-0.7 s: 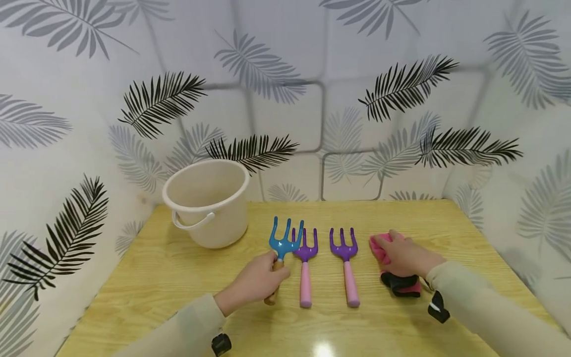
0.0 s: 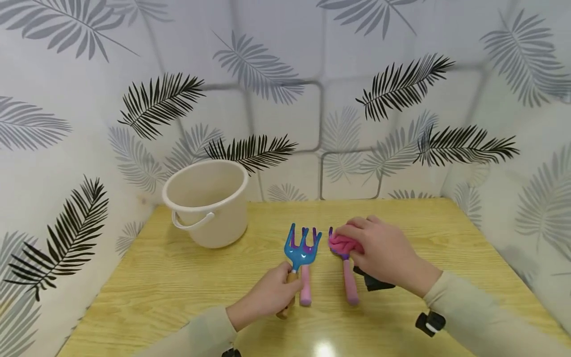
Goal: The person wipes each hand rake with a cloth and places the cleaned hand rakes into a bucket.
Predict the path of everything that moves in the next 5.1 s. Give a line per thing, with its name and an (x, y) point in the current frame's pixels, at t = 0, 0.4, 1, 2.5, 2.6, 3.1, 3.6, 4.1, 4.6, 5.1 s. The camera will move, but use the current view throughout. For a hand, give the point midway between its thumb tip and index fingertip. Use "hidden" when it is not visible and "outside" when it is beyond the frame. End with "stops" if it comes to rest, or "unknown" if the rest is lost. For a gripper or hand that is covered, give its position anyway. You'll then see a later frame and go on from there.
blue hand rake with wooden handle: (296, 267) (300, 272) (300, 273) (300, 274) (301, 275) (301, 278) (308, 283) (302, 278) (310, 284) (300, 277)
pink cloth with black trim: (351, 250) (317, 261) (318, 274) (328, 246) (329, 242) (326, 247) (328, 240) (312, 264) (321, 233) (308, 264)
left hand: (302, 273) (305, 277) (311, 279) (308, 279) (309, 280) (310, 283) (315, 286) (311, 284) (316, 289) (311, 285)
right hand: (341, 237) (310, 248) (313, 267) (322, 254) (325, 251) (323, 250) (318, 251) (310, 257) (311, 243) (307, 259)

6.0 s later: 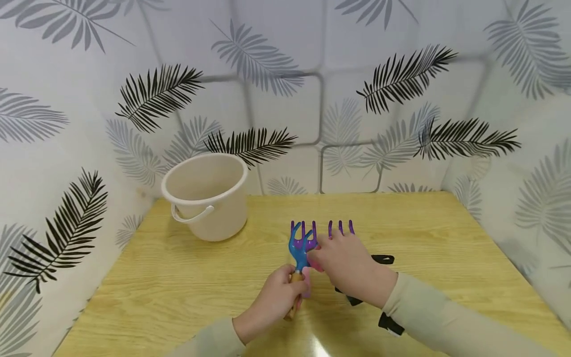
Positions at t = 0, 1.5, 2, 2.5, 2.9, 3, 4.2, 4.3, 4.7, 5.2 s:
blue hand rake with wooden handle: (299, 269) (301, 272) (302, 272) (307, 276) (303, 277) (300, 278) (298, 275) (297, 276) (300, 280) (306, 278)
pink cloth with black trim: (321, 266) (327, 251) (317, 258) (323, 237) (308, 257) (305, 262) (311, 269) (305, 268) (310, 275) (309, 261)
right hand: (319, 257) (326, 248) (320, 253) (316, 246) (306, 255) (303, 260) (309, 263) (304, 262) (308, 267) (308, 259)

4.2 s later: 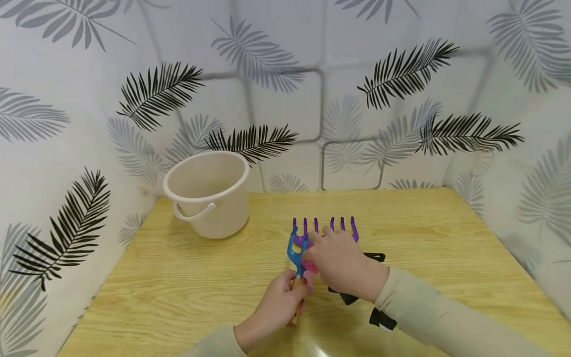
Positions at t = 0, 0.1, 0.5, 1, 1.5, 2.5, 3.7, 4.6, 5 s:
pink cloth with black trim: (313, 266) (307, 265) (312, 272) (310, 257) (319, 265) (333, 234) (309, 255) (304, 251) (315, 266)
right hand: (310, 260) (306, 259) (310, 264) (310, 255) (320, 258) (331, 242) (310, 257) (302, 256) (316, 260)

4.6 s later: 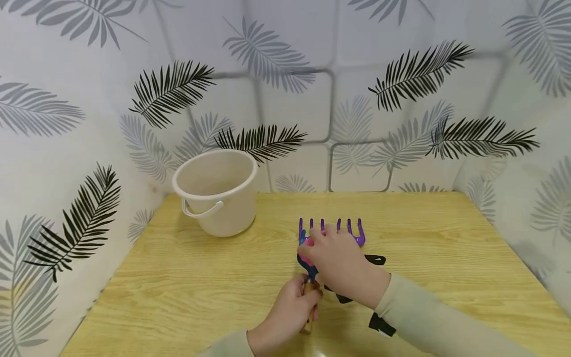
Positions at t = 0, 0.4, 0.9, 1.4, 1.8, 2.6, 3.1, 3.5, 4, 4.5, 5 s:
blue hand rake with wooden handle: (311, 276) (311, 276) (311, 279) (314, 278) (307, 276) (310, 275) (311, 274) (309, 273) (314, 276) (316, 276) (320, 283)
pink cloth with black trim: (310, 252) (322, 267) (320, 271) (318, 259) (319, 266) (320, 253) (334, 254) (340, 233) (323, 260) (322, 238) (314, 260)
right hand: (309, 256) (323, 262) (323, 272) (317, 259) (318, 271) (320, 254) (334, 252) (336, 243) (322, 257) (321, 243) (312, 254)

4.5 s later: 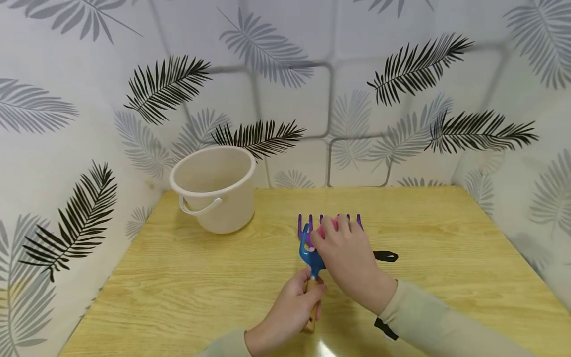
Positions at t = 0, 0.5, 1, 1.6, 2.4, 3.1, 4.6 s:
pink cloth with black trim: (321, 234) (313, 257) (325, 266) (323, 272) (331, 261) (338, 240) (310, 257)
right hand: (320, 239) (311, 250) (324, 260) (323, 261) (329, 257) (339, 241) (314, 249)

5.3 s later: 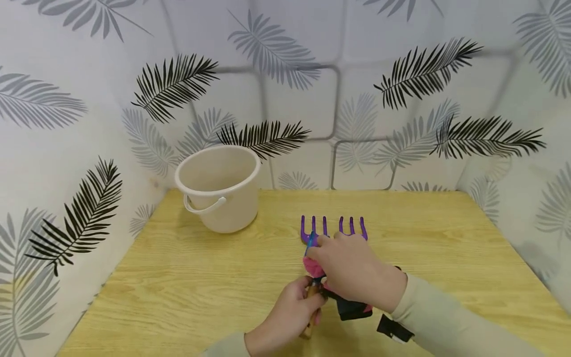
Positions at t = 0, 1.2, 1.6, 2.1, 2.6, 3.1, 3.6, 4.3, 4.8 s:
blue hand rake with wooden handle: (316, 281) (314, 280) (317, 278) (312, 274) (314, 278) (312, 272) (316, 277) (312, 269) (313, 273)
pink cloth with black trim: (317, 268) (327, 279) (321, 260) (330, 265) (320, 267) (328, 266) (338, 262) (339, 228) (333, 253)
left hand: (324, 284) (327, 282) (326, 283) (322, 280) (322, 281) (322, 277) (325, 282) (323, 272) (323, 276)
right hand: (318, 261) (327, 271) (320, 259) (330, 262) (320, 262) (328, 261) (340, 258) (335, 235) (333, 251)

